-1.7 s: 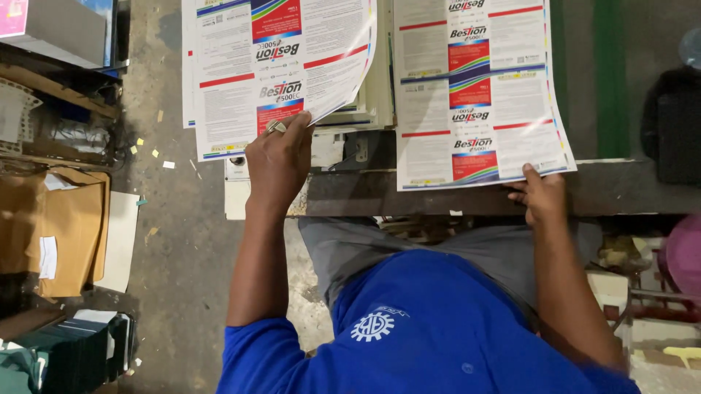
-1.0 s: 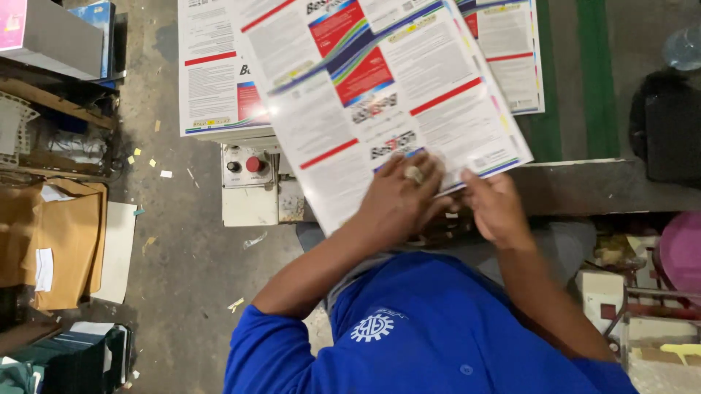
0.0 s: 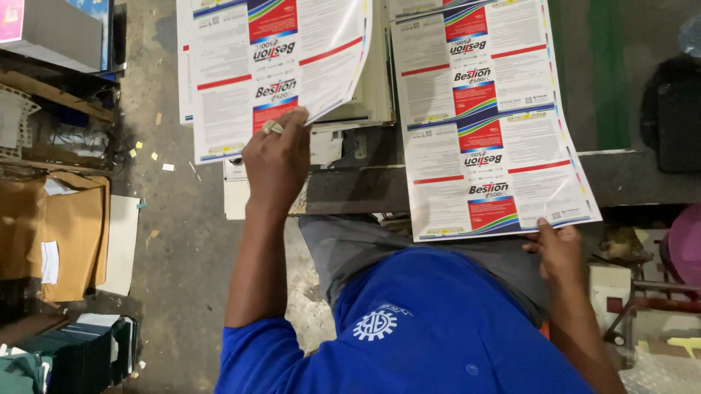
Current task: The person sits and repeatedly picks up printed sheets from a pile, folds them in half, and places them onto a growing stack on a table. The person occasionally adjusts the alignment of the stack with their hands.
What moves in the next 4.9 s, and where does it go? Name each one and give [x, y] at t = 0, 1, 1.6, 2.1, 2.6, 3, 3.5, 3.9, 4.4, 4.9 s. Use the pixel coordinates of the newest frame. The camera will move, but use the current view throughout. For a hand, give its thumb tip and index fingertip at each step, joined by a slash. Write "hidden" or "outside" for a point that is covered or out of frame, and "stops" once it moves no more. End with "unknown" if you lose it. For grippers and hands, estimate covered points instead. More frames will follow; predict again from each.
printed Bestion label sheet: [478, 117] [463, 23] hidden hidden hidden hidden hidden hidden hidden hidden
printed Bestion label sheet: [274, 24] [306, 47] [429, 78] [477, 126] [463, 89] [448, 39] [448, 39] hidden hidden hidden
printed Bestion label sheet: hidden [196, 29] [196, 29] [257, 29] [279, 35] [277, 34] [368, 51] [465, 80] [476, 125] [465, 82]
printed Bestion label sheet: hidden hidden hidden hidden hidden hidden [221, 48] [221, 48] [228, 44] [250, 50]
left hand: [302, 127]/[303, 114] [403, 181]/[410, 158] [326, 115]/[304, 85] [290, 110]/[292, 98] [321, 133]/[317, 120] [350, 158]/[351, 138] [433, 186]/[427, 153] [330, 120]/[299, 84] [293, 112]/[294, 99] [309, 128]/[306, 124]
right hand: [541, 219]/[540, 213] [457, 187]/[451, 167] [537, 188]/[537, 176] [554, 222]/[558, 212] [522, 178]/[526, 168] [504, 174]/[504, 160] [490, 172]/[491, 153] [544, 200]/[548, 189] [547, 222]/[549, 213] [523, 174]/[526, 164]

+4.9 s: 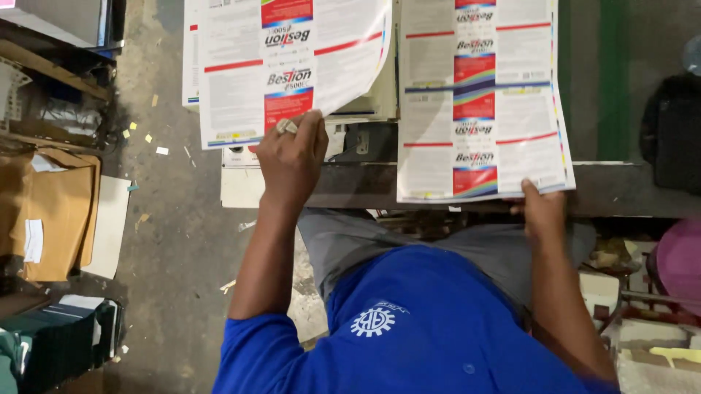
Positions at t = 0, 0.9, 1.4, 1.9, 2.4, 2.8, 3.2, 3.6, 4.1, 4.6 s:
printed Bestion label sheet: [474, 86] outside hidden hidden hidden hidden hidden hidden hidden hidden
printed Bestion label sheet: [287, 20] [368, 41] [480, 97] [480, 114] [470, 54] outside outside hidden hidden hidden
printed Bestion label sheet: hidden outside outside [281, 6] outside [263, 5] [389, 38] [477, 107] [478, 116] [476, 57]
printed Bestion label sheet: hidden hidden hidden hidden hidden outside outside outside [292, 11] [283, 12]
left hand: [319, 119]/[316, 115] [427, 190]/[432, 169] [343, 123]/[309, 80] [311, 98]/[308, 97] [302, 108]/[304, 98] [391, 163]/[401, 135] [369, 139]/[362, 110] [299, 115]/[299, 97] [318, 131]/[317, 118] [325, 145]/[331, 126]
right hand: [524, 182]/[527, 172] [475, 177]/[467, 169] [550, 216]/[549, 208] [531, 223]/[528, 216] [523, 154]/[525, 147] [470, 172]/[466, 156] [513, 162]/[520, 144] [553, 211]/[559, 199] [534, 216]/[538, 206] [526, 180]/[526, 171]

